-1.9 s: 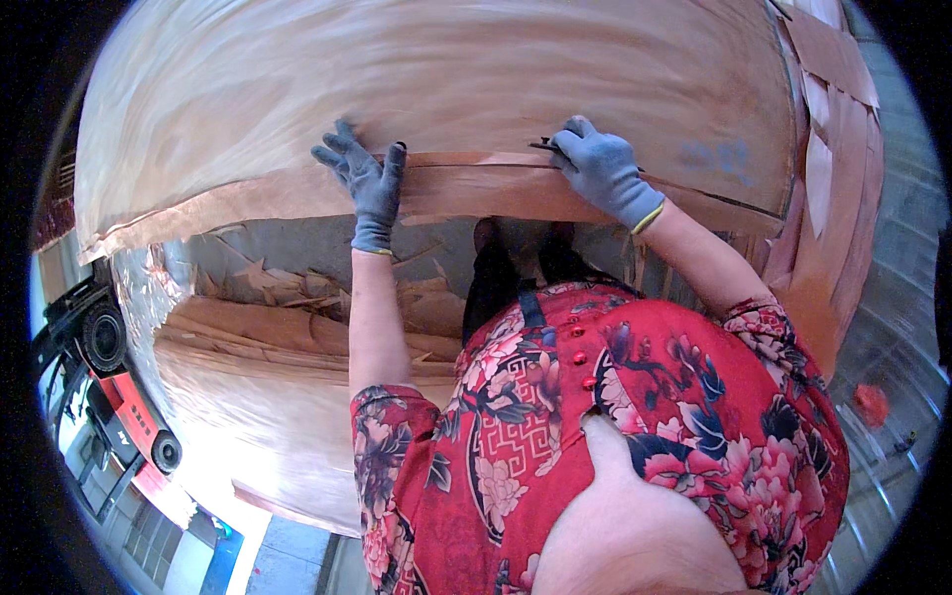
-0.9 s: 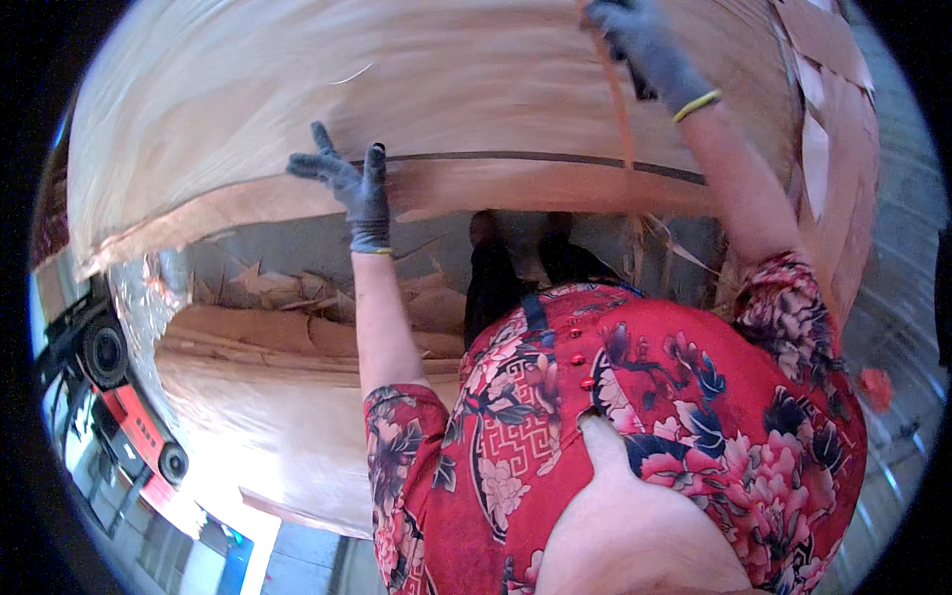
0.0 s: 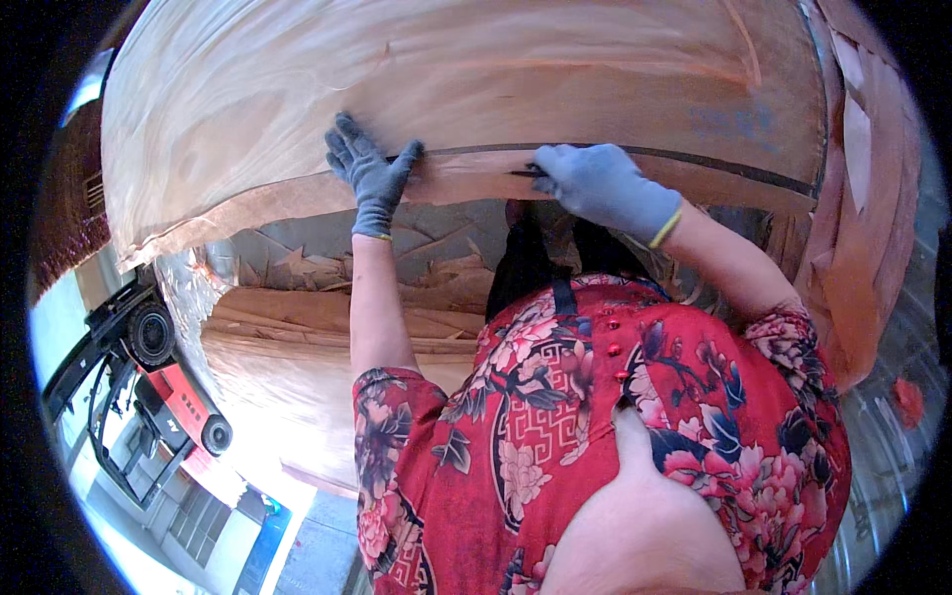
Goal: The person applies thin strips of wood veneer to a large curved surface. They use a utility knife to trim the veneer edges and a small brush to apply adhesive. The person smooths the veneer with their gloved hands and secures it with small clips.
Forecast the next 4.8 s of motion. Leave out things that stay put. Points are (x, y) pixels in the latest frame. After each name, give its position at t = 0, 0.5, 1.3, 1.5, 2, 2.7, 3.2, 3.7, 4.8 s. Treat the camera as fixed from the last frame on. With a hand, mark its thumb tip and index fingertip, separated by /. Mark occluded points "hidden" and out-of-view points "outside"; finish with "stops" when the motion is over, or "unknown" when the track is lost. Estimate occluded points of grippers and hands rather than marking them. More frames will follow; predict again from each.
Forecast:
black utility knife: (531, 173) (560, 154) (562, 150) (564, 148) (561, 149) (507, 145) (465, 118) (204, 130) (204, 130)
long wide veneer strip: (454, 177) (447, 168) (404, 168) (403, 163) (426, 166) (421, 166) (302, 168) (267, 109) (267, 109)
left hand: (421, 144)/(342, 115) (387, 148)/(318, 151) (337, 189)/(324, 208) (338, 180)/(310, 191) (365, 163)/(313, 151) (377, 156)/(329, 147) (383, 133)/(332, 128) (337, 115)/(274, 128) outside
right hand: (549, 179)/(557, 167) (574, 157)/(581, 151) (573, 154)/(579, 147) (570, 154)/(580, 146) (567, 155)/(579, 146) (504, 156)/(498, 134) (459, 123)/(423, 108) (601, 162)/(589, 111) (654, 298)/(656, 299)

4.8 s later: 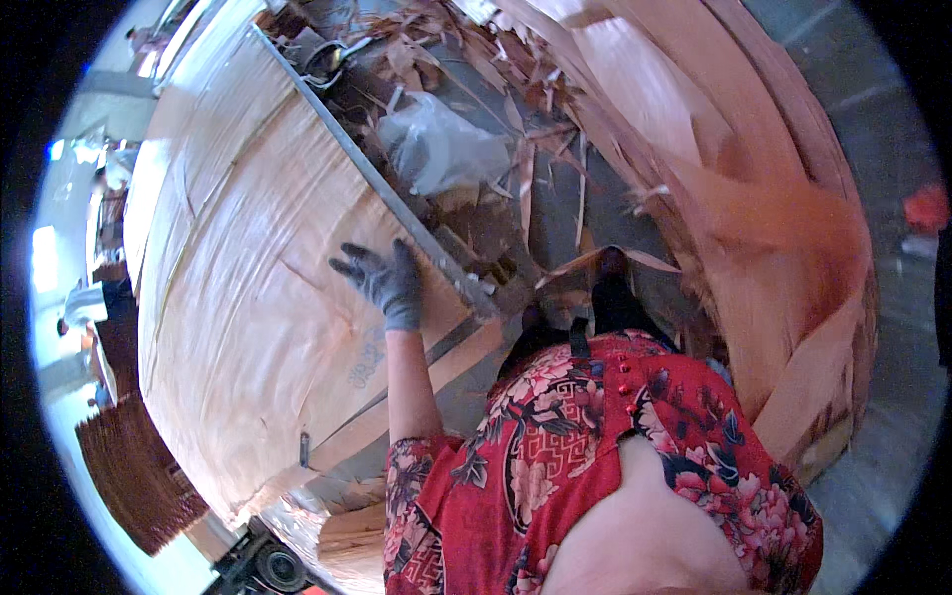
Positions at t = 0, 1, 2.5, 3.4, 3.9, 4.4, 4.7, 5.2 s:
white paper tape strip: hidden (382, 82) (454, 145) (443, 97) (339, 90) (343, 108) (356, 121) (451, 198)
small glue brush: (336, 57) (336, 57) (336, 57) (336, 57) (336, 57) (354, 100) (337, 110) (355, 114)
left hand: (398, 240)/(342, 245) (384, 256)/(340, 264) (475, 133)/(476, 139) (421, 90)/(421, 99) (366, 132)/(375, 131) (374, 148)/(387, 153) (393, 159)/(399, 170) (503, 259)/(514, 267)
right hand: (702, 365)/(705, 362) (437, 75)/(430, 74) (489, 115)/(487, 121) (437, 82)/(388, 94) (384, 56)/(362, 61) (407, 110)/(395, 106) (383, 117)/(382, 124) (389, 116)/(394, 119)

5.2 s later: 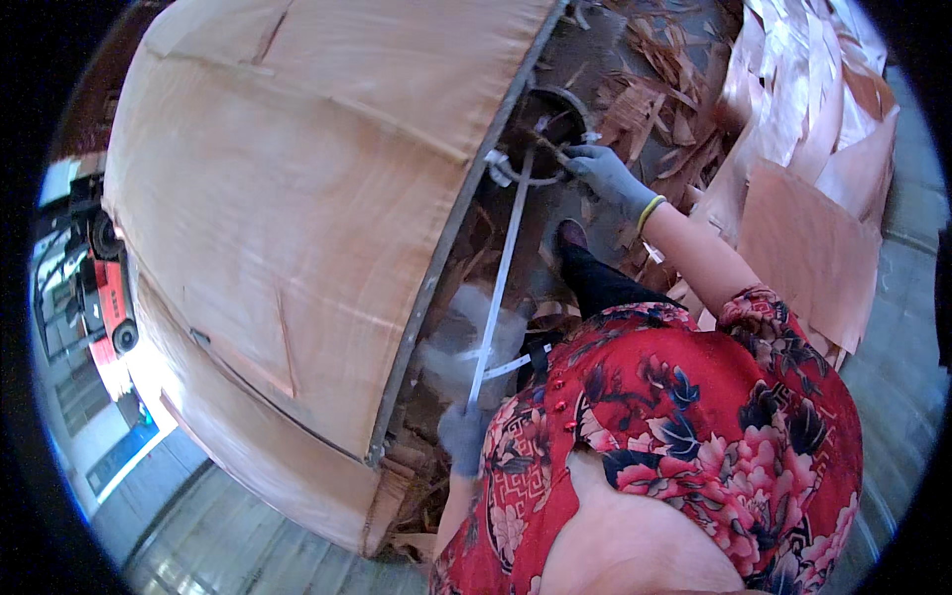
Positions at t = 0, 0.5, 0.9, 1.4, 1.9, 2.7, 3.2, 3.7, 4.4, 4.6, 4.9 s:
long wide veneer strip: (238, 381) (238, 381) (238, 381) (238, 381) (238, 381) (238, 381) (238, 381) (195, 372) (162, 347) (146, 316) (128, 313)
white paper tape strip: (501, 283) (404, 482) (363, 591) (255, 546) (236, 549) (187, 541) (164, 539) (127, 504) (138, 497) (135, 483) (140, 485)
left hand: (475, 402)/(475, 408) (382, 509)/(390, 505) (346, 577)/(350, 567) (275, 562)/(266, 541) (225, 534)/(232, 530) (168, 513)/(174, 508) (142, 497)/(130, 479) (128, 471)/(114, 475) (127, 478)/(128, 499) (133, 478)/(135, 493) (129, 491)/(125, 507)
right hand: (564, 159)/(563, 156) (409, 410)/(360, 391) (348, 589)/(346, 578) (253, 553)/(257, 551) (201, 530)/(203, 520) (146, 517)/(149, 502) (137, 510)/(134, 503) (125, 508)/(131, 503) (135, 495)/(154, 498) (135, 490)/(145, 484) (140, 494)/(143, 481)

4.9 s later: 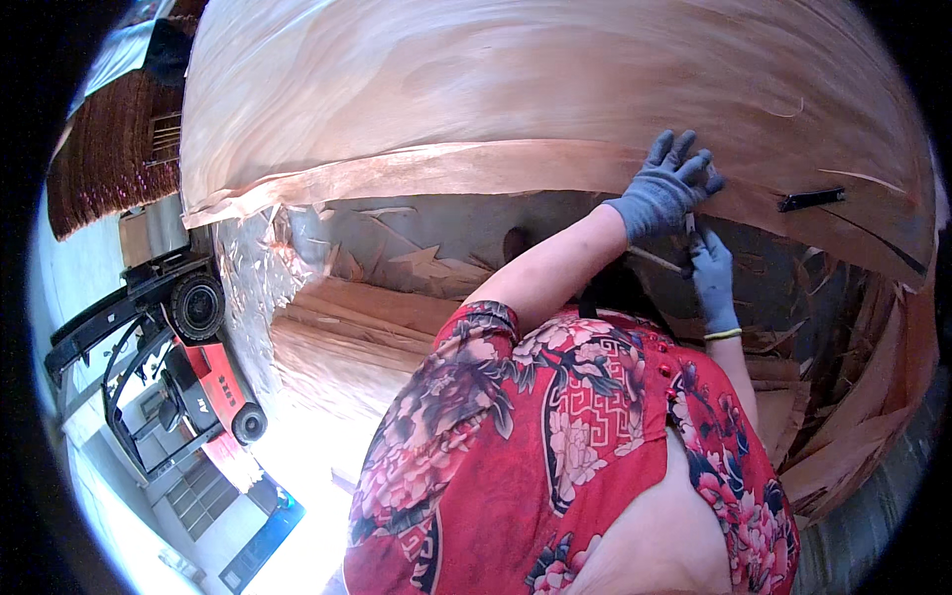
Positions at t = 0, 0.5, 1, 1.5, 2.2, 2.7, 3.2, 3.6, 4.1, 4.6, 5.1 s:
long wide veneer strip: (543, 165) (530, 167) (465, 178) (463, 173) (365, 170) (365, 170) (365, 170) (365, 170) (365, 170) (365, 170) (420, 166)
thin curled veneer sliver: (446, 146) (446, 146) (446, 146) (446, 146) (446, 146) (446, 146) (446, 146) (446, 146) (304, 137) (153, 160) (162, 154)
white paper tape strip: (689, 226) (555, 177) (525, 138) (532, 156) (509, 203) (442, 179) (453, 163) (428, 153) (372, 182) (367, 147) (380, 125)
left hand: (694, 216)/(722, 179) (483, 197)/(485, 160) (473, 186)/(476, 147) (520, 179)/(533, 143) (340, 91)/(310, 65) (252, 209)/(237, 192) (279, 173)/(279, 145) (260, 162)/(257, 133) (251, 160)/(237, 132) (152, 210)/(132, 221) (340, 191)/(336, 144)
right hand: (695, 237)/(686, 223) (565, 189)/(559, 198) (531, 145)/(536, 161) (532, 160)/(534, 177) (511, 205)/(506, 221) (443, 188)/(442, 196) (450, 172)/(448, 179) (421, 165)/(425, 171) (366, 191)/(372, 196) (360, 154)/(363, 162) (380, 136)/(380, 146)

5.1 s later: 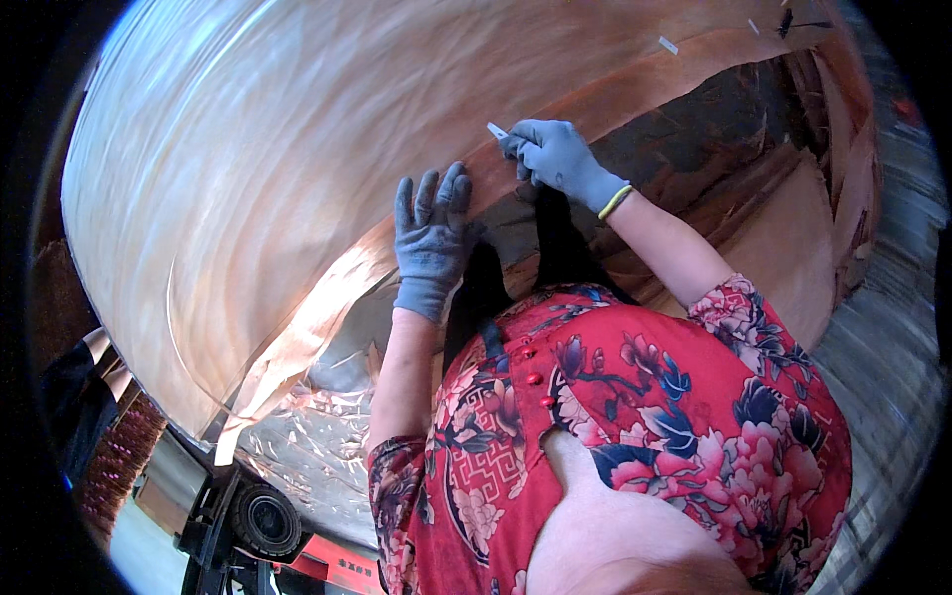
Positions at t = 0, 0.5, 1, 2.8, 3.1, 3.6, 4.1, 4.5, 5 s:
long wide veneer strip: (476, 181) (434, 205) (424, 202) (451, 197) (414, 211) (415, 220) (413, 224) (410, 214) (438, 166)
white paper tape strip: (500, 134) (491, 124) (514, 140) (564, 64) (567, 65) (410, 190) (393, 200) (447, 231) (451, 222)
left hand: (476, 226)/(462, 174) (487, 188)/(494, 133) (509, 161)/(507, 115) (336, 351)/(332, 331) (303, 332)/(294, 324) (316, 323)/(312, 319) (316, 317)/(308, 312) (317, 311)/(321, 304) (412, 239)/(363, 196)
right hand: (512, 141)/(508, 154) (499, 122)/(524, 135) (519, 138)/(519, 164) (565, 59)/(555, 75) (562, 63)/(554, 80) (417, 196)/(428, 209) (397, 200)/(413, 215) (388, 184)/(426, 189) (428, 138)/(471, 136)

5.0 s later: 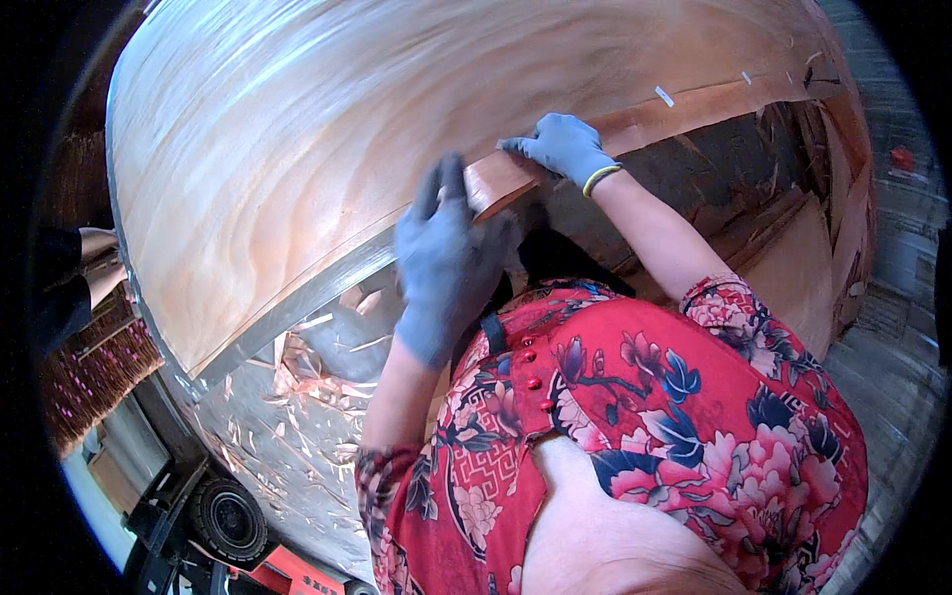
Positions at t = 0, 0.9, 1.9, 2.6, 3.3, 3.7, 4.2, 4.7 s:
long wide veneer strip: (498, 178) (516, 173) (440, 235) (325, 296) (284, 345) (286, 324) (290, 322) (253, 347)
white paper tape strip: (520, 225) (524, 215) (499, 149) (544, 150) (324, 255) (512, 145) (419, 189) (195, 332)
left hand: (500, 224)/(462, 173) (512, 203)/(498, 160) (343, 329)/(338, 326) (225, 382)/(224, 373) (227, 401)/(226, 394) (218, 379)/(212, 380) (218, 374)/(206, 387) (213, 376)/(204, 388)
right hand: (509, 143)/(545, 151) (532, 218)/(530, 225) (508, 154)/(506, 167) (540, 141)/(536, 147) (280, 209)/(289, 209) outside (367, 73)/(369, 60) (194, 327)/(196, 324)

